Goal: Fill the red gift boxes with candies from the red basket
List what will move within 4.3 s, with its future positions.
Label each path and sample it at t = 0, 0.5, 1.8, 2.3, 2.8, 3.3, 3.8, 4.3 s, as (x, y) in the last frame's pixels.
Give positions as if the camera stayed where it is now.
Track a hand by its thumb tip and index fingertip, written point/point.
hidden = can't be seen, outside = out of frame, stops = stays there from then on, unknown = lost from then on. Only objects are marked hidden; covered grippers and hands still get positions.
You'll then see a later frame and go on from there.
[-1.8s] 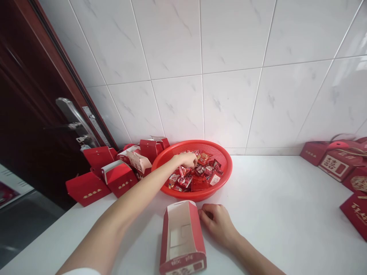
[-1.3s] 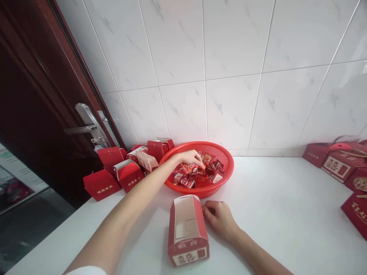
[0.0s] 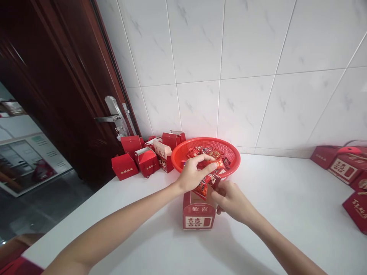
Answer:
red gift box with double-happiness label: (198, 210) (194, 212) (199, 209) (197, 208) (191, 210) (196, 216) (197, 220) (200, 221)
handful of red wrapped candies: (208, 176) (192, 190) (197, 200) hidden hidden hidden hidden hidden
left hand: (217, 163)/(216, 161) (204, 187)/(204, 186) (190, 188)/(199, 183) (198, 189)/(200, 182) (196, 192)/(199, 194) (191, 191)/(199, 191) (195, 205)/(201, 204) (196, 208)/(201, 200)
right hand: (211, 195)/(216, 200) (213, 194)/(218, 199) (207, 199)/(214, 199) (196, 208)/(202, 213) (195, 223)/(198, 219) (198, 214)/(208, 205) (200, 211)/(203, 199) (194, 242)/(196, 193)

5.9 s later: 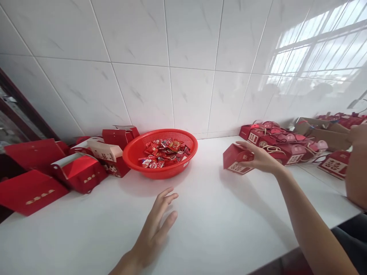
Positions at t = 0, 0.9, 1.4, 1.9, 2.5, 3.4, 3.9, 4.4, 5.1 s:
red gift box with double-happiness label: (239, 159) (254, 160) stops
red arched gift box with gold emblem: (32, 192) (32, 192) (32, 192) (85, 193) (153, 195) (189, 187) (188, 188) (193, 190) (183, 200)
left hand: (173, 209)/(179, 197) (167, 204)/(173, 199) (61, 176)/(64, 169) unknown
right hand: (239, 160)/(233, 144) (222, 167)/(222, 162) (226, 166)/(227, 165) (220, 170)/(221, 168) (207, 173)/(204, 173) (190, 203)/(193, 171) (197, 192)/(195, 173) (196, 188)/(198, 169) (197, 183)/(194, 194)

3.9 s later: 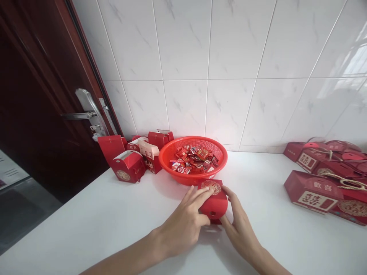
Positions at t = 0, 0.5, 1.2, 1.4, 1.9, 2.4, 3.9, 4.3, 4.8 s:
red arched gift box with gold emblem: (212, 201) (218, 206) (206, 213) (203, 213) (198, 211) stops
left hand: (203, 218)/(214, 229) (201, 208)/(222, 194) (200, 222)/(202, 189) (191, 188)/(194, 188) (202, 176)/(210, 170) (195, 159)/(194, 155) (203, 153)/(202, 152) (206, 155)/(204, 155) (203, 174)/(208, 163)
right hand: (222, 209)/(221, 187) (222, 205)/(226, 183) (223, 199)/(218, 211) (226, 199)/(219, 209) (232, 199)/(219, 222) (220, 204)/(219, 227) (215, 210)/(221, 228) stops

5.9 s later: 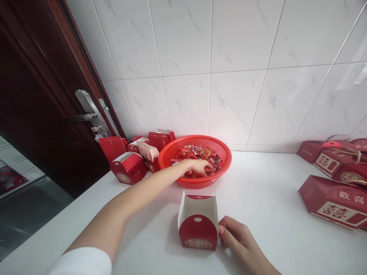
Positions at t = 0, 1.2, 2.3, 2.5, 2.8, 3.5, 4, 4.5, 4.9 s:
handful of orange-red wrapped candies: hidden hidden hidden hidden hidden (204, 152) (187, 153) (192, 155) (191, 154)
left hand: (204, 180)/(214, 174) (203, 160)/(208, 153) (211, 176)/(219, 166) (211, 179)/(217, 167) (217, 162)/(216, 161) (213, 148)/(210, 148) (193, 161)/(189, 157) (198, 159)/(195, 160) (200, 162)/(196, 158)

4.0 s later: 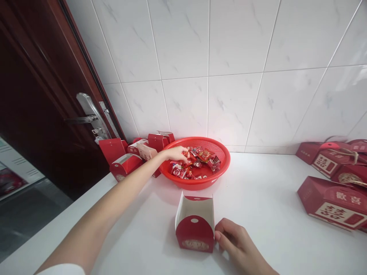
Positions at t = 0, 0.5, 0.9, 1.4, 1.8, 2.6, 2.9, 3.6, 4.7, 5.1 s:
handful of orange-red wrapped candies: (186, 155) (191, 157) (190, 156) (188, 158) (203, 159) (202, 155) (201, 153) (213, 173) (203, 185) (206, 193)
red and white candy packet: hidden hidden hidden hidden hidden hidden (207, 154) (235, 180) (232, 199) (234, 206)
left hand: (192, 162)/(188, 158) (197, 160)/(195, 161) (199, 163)/(195, 160) (199, 148)/(196, 156) (209, 162)/(207, 161) (209, 164)/(207, 161) (211, 157)/(207, 153) (245, 182)/(232, 178) (222, 195)/(218, 187) (223, 204)/(221, 198)
right hand: (213, 228)/(219, 244) (213, 228)/(219, 244) (213, 229)/(218, 245) (213, 229)/(218, 245) (213, 229)/(218, 245) (212, 229)/(219, 242) (213, 229)/(218, 242) (231, 197)/(226, 200) (231, 210)/(229, 221) (234, 207)/(229, 215)

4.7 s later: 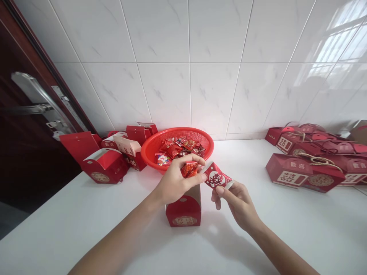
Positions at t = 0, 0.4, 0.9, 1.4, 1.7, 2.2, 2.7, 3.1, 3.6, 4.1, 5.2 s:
handful of orange-red wrapped candies: (190, 169) (193, 175) (194, 175) (195, 178) (192, 174) (194, 175) (198, 185) (197, 184) (198, 185) (198, 183) (200, 189)
red and white candy packet: (216, 177) (218, 183) (220, 185) (220, 186) (216, 182) (218, 183) (220, 193) (218, 195) (216, 198) (215, 199) (215, 205)
left hand: (208, 174)/(204, 168) (209, 182)/(207, 178) (210, 183)/(209, 175) (209, 183)/(210, 175) (206, 178)/(206, 171) (208, 179)/(207, 172) (214, 186)/(214, 193) (215, 183)/(212, 190) (215, 183)/(211, 191) (216, 182)/(211, 192) (219, 190)/(217, 198)
right hand: (216, 187)/(214, 196) (218, 184)/(214, 191) (216, 186)/(215, 190) (215, 187)/(215, 191) (218, 184)/(211, 185) (216, 189)/(213, 180) (218, 190)/(216, 188) (222, 189)/(220, 189) (221, 188)/(218, 193) (223, 187)/(221, 193) (221, 189)/(220, 197)

